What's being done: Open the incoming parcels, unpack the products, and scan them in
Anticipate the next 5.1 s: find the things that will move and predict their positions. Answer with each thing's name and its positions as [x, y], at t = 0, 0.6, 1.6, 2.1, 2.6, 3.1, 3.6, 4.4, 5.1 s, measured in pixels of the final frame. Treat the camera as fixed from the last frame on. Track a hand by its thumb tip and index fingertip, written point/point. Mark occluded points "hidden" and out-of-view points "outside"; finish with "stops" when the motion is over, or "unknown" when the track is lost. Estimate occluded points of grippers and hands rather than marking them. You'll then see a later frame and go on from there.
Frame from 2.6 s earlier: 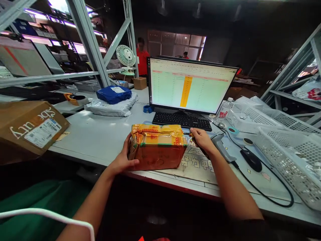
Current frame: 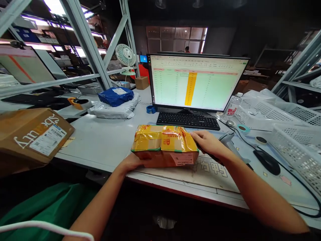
cardboard box with yellow tape: [165, 147] [173, 152] [175, 156] [172, 160] [174, 164] [173, 160] [175, 160] [171, 163] [169, 156]
yellow and black utility knife: hidden [188, 121] [204, 139] [208, 149] hidden hidden hidden [245, 173] [245, 173]
left hand: [152, 160]/[152, 151] [153, 165]/[157, 142] [152, 167]/[156, 137] [162, 154]/[170, 137] [158, 159]/[165, 144] [155, 159]/[164, 154] [168, 163]/[164, 152] [182, 178]/[187, 177] [188, 194]/[188, 177]
right hand: [188, 133]/[193, 143] [177, 122]/[186, 123] [194, 144]/[202, 144] [204, 149]/[204, 152] [176, 135]/[165, 140] [175, 138]/[165, 141] [179, 132]/[167, 139] [177, 141]/[170, 139] [180, 127]/[179, 130]

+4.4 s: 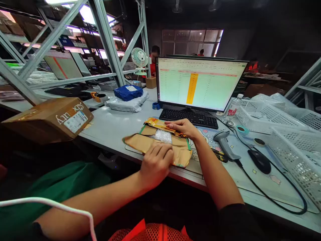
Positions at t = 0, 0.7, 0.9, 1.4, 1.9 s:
left hand: [168, 155]/[173, 155] [173, 170]/[175, 157] [173, 172]/[175, 158] [162, 127]/[166, 130] [161, 128]/[161, 125]
right hand: [168, 127]/[165, 127] [175, 118]/[174, 121] [171, 115]/[177, 120] [171, 118]/[171, 122] [166, 129]/[167, 135]

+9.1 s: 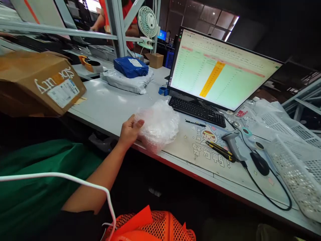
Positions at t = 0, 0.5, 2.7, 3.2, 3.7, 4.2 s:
large bubble wrap sheet: [158, 125] [165, 132] [163, 141] [168, 153] [173, 164] [171, 168]
white wrapping paper: hidden hidden [150, 108] [164, 117] [178, 126] [179, 136]
left hand: [142, 120]/[142, 122] [137, 116]/[142, 117] [154, 118]/[146, 99] unknown

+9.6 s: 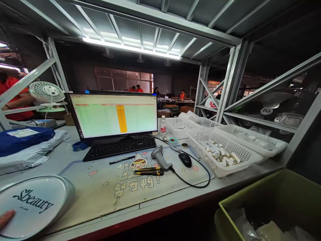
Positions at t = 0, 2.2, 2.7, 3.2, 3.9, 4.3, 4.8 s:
round Sbeauty cosmetic case: hidden [75, 162] [98, 167] [98, 153] [97, 159] [97, 163] [98, 165]

